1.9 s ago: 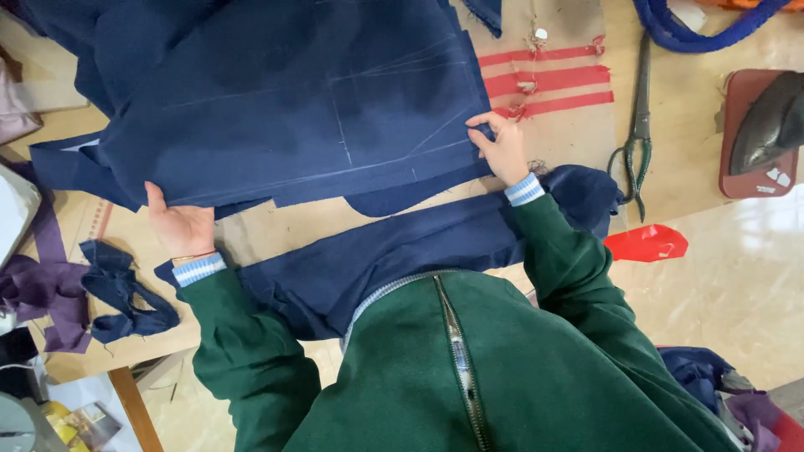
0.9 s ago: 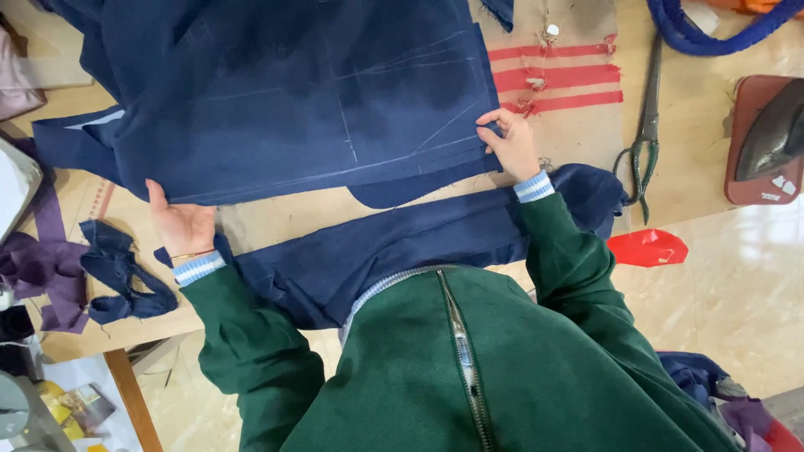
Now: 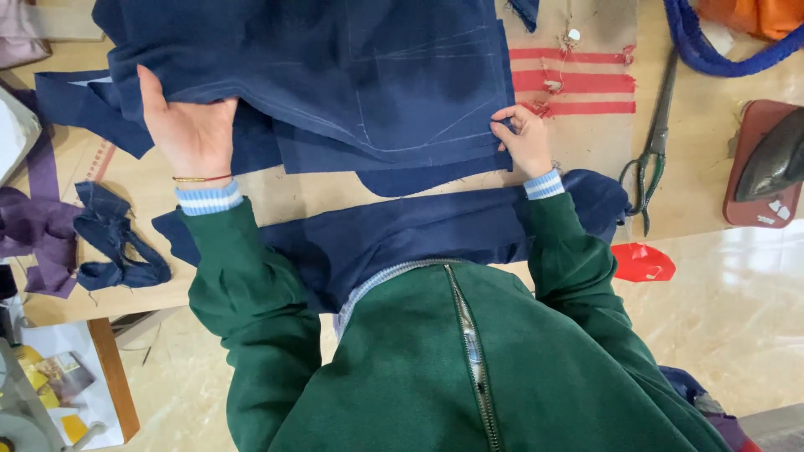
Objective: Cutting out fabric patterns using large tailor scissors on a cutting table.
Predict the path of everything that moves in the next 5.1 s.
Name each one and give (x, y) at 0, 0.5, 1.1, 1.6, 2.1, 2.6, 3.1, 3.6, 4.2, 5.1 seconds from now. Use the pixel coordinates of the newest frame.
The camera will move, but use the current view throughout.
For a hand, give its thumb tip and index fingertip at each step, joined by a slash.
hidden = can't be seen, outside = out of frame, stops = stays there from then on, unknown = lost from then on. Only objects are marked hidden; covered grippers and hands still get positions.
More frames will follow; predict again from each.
large navy fabric panel with chalk lines: (312, 69) (317, 79) (315, 73) (321, 81) (319, 74) (320, 72) (319, 63) (299, 33) (221, 42) (225, 37)
smaller rectangular navy fabric piece: (345, 159) (345, 159) (345, 159) (345, 159) (397, 154) (398, 140) (398, 140) (398, 140) (399, 86) (416, 71)
left hand: (144, 74)/(170, 34) (298, 168)/(249, 166) (308, 132)/(319, 121) (341, 166)/(335, 162) (329, 143)/(331, 139) (337, 150)/(333, 145) (328, 139)/(331, 135) (275, 82)/(266, 62) (280, 98)/(243, 71) (339, 49)/(321, 49)
right hand: (491, 122)/(493, 120) (495, 128)/(494, 120) (497, 123)/(496, 115) (497, 124)/(497, 115) (497, 122)/(496, 115) (497, 122)/(495, 114) (498, 120)/(496, 111) (502, 34)/(508, 10) (503, 49)/(502, 36) (486, 3)/outside

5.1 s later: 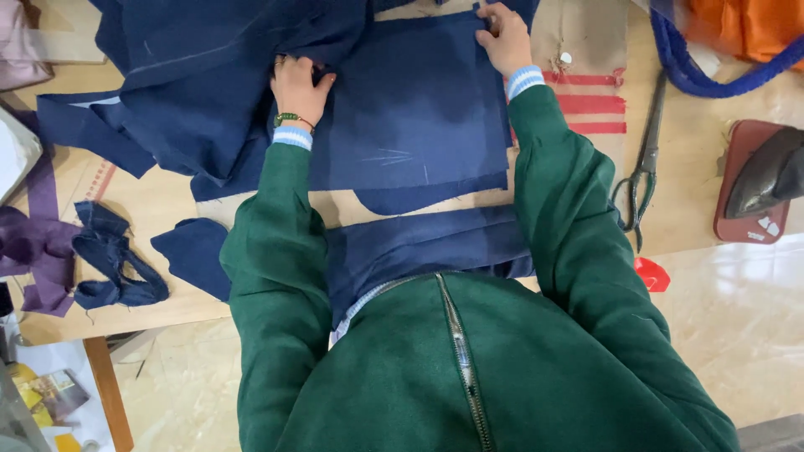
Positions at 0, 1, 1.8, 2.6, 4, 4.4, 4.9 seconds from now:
large navy fabric panel with chalk lines: (220, 63) (212, 76) (194, 83) stops
smaller rectangular navy fabric piece: (408, 103) (402, 99) (359, 119) (361, 116) (400, 121) (385, 112) (389, 110)
left hand: (334, 73)/(316, 73) (327, 75)/(309, 53) (313, 172)/(322, 166) (308, 164)/(318, 167) (288, 143)/(255, 137) (280, 143)/(263, 145) (284, 127)/(256, 127)
right hand: (479, 29)/(480, 16) (483, 21)/(494, 13) (441, 121)/(445, 88) (447, 121)/(447, 89) (510, 90)/(504, 82) (479, 47)/(485, 46) (479, 43)/(484, 21)

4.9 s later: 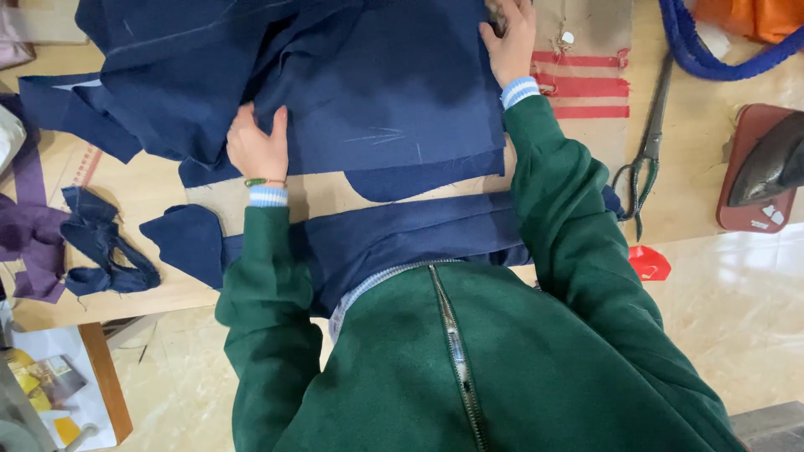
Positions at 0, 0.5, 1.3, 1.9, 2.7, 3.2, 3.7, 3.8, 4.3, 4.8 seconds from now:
large navy fabric panel with chalk lines: (186, 56) (203, 61) (201, 41) (276, 89) (285, 95) (307, 103) (332, 20) (324, 42) (319, 67) (318, 70)
smaller rectangular navy fabric piece: (387, 83) (463, 65) stops
left hand: (282, 109)/(253, 109) (331, 68)/(317, 57) (176, 31)/(180, 22) (379, 163)/(403, 145) (330, 172)/(333, 162) (289, 175)/(306, 158) (138, 79)/(141, 36) (190, 117)/(190, 80) (248, 145)/(256, 149) (241, 154)/(251, 169)
right hand: (483, 20)/outside (423, 65)/(419, 38) (451, 55)/(459, 23) (430, 97)/(401, 105) (438, 157)/(428, 155) (481, 140)/(472, 125) outside (528, 47)/(551, 29) (487, 116)/(505, 93) (485, 135)/(491, 125)

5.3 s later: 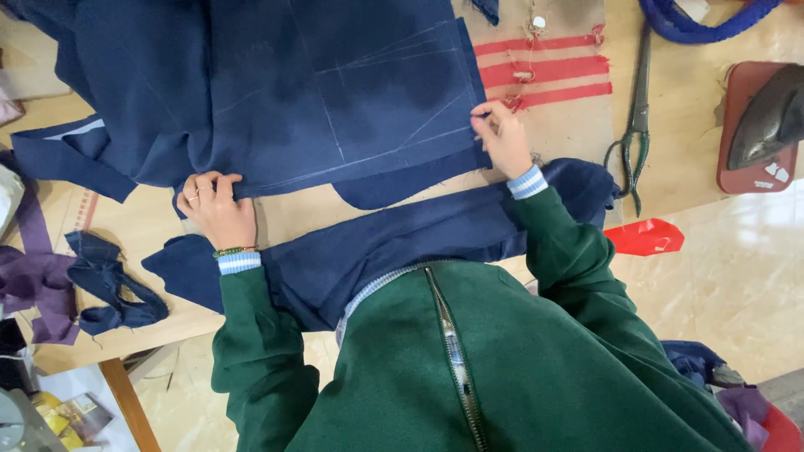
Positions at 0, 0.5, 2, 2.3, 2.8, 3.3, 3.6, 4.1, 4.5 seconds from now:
left hand: (229, 182)/(236, 181) (239, 191)/(244, 182) (241, 186)/(242, 185) (236, 182)/(243, 187) (231, 182)/(241, 187) (309, 131)/(305, 116) (283, 104)/(265, 83) (330, 137)/(325, 110) (299, 143)/(277, 115)
right hand: (475, 119)/(475, 112) (496, 102)/(487, 103) (472, 143)/(471, 148) (494, 134)/(494, 133) (494, 132)/(493, 128) (432, 116)/(438, 88) (428, 121)/(432, 88) (415, 133)/(421, 90) (472, 92)/(476, 59)

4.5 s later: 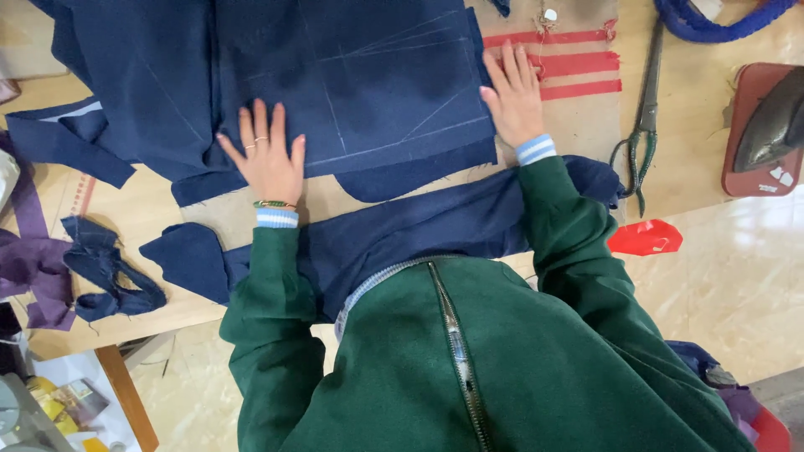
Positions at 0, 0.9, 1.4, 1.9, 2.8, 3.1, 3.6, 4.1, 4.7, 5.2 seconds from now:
left hand: (302, 134)/(280, 105) (224, 126)/(203, 122) (213, 106)/(207, 112) (231, 104)/(197, 100) (367, 152)/(366, 152) (367, 152)/(366, 159) (377, 145)/(361, 107) (379, 145)/(361, 106) (338, 160)/(310, 129) (340, 161)/(314, 131)
right hand: (480, 87)/(485, 53) (494, 85)/(498, 54) (495, 82)/(498, 52) (495, 81)/(498, 52) (456, 34)/(466, 48) (460, 34)/(470, 47) (429, 40)/outside (429, 77)/(431, 35) (505, 121)/(508, 117) (495, 133)/(500, 137)

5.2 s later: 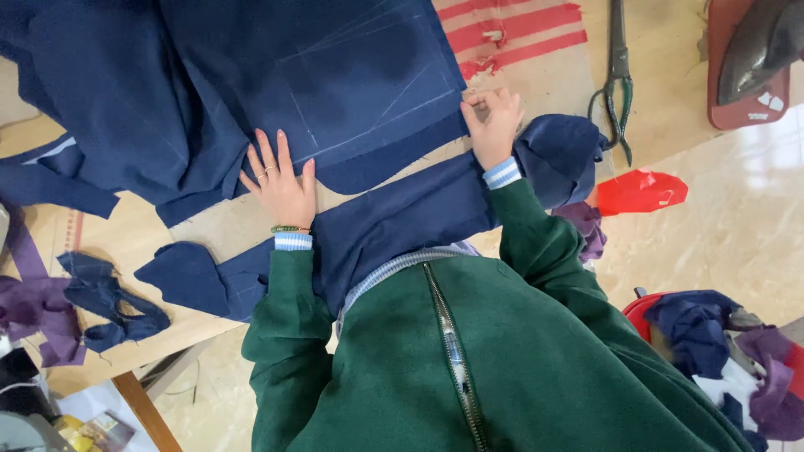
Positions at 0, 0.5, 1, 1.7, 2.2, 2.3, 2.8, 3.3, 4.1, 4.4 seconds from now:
large navy fabric panel with chalk lines: (254, 85) (254, 85) (254, 85) (249, 102) (254, 102) (255, 102) (255, 98) (256, 96) (262, 81) (262, 81)
left hand: (314, 157)/(282, 131) (313, 156)/(281, 130) (306, 156)/(274, 132) (287, 164)/(292, 158) (293, 171)/(301, 162) (291, 170)/(302, 160) (299, 155)/(298, 153) (293, 155)/(298, 152) (336, 185)/(317, 153) (386, 170)/(357, 131)
right hand: (463, 103)/(468, 107) (460, 108)/(460, 111) (441, 118)/(454, 80) (412, 143)/(417, 106) (393, 165)/(392, 135) (392, 164)/(391, 134) (391, 162)/(390, 133) (391, 162)/(389, 134) (451, 154)/(453, 128) (576, 102)/(587, 75)

